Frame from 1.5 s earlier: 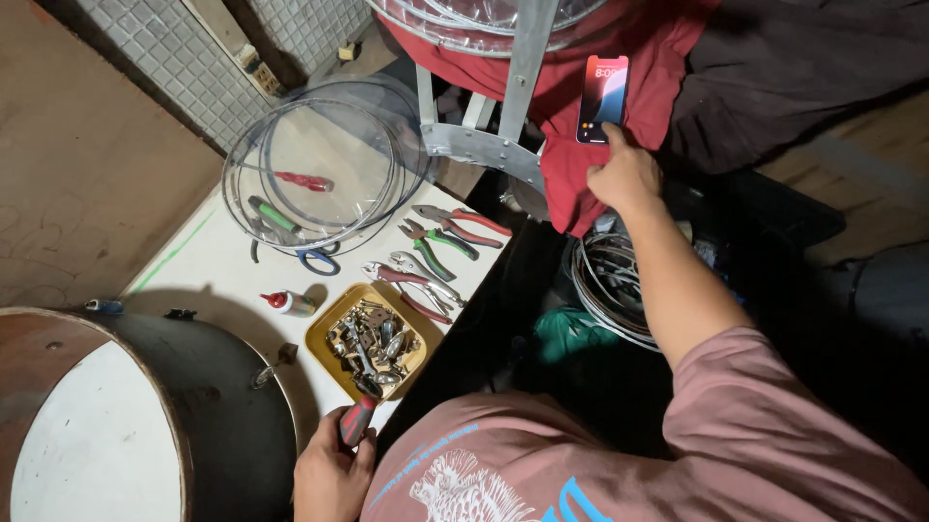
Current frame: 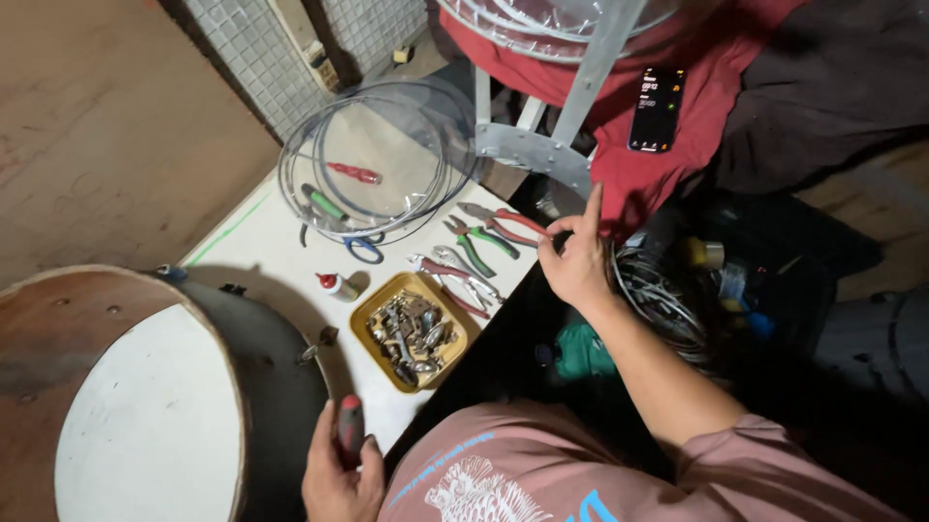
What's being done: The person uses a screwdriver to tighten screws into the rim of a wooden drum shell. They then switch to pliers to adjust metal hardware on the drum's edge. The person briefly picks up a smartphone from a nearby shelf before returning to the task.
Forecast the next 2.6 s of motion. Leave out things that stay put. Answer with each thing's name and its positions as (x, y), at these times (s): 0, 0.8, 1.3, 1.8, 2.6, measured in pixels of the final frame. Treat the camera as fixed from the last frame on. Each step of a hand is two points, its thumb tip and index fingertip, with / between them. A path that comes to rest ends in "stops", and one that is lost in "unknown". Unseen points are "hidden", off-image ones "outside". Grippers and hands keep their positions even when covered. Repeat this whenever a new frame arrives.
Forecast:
red and grey screwdriver: (350, 429) outside (211, 511) outside outside
wooden drum shell: (145, 403) (81, 455) (126, 415) (114, 434) (95, 464)
left hand: (369, 441)/(329, 403) outside outside/(215, 498) unknown
right hand: (544, 239)/(602, 185) (469, 297)/(535, 256) (462, 253)/(500, 204) (366, 397)/(351, 379) (221, 364)/(240, 340)

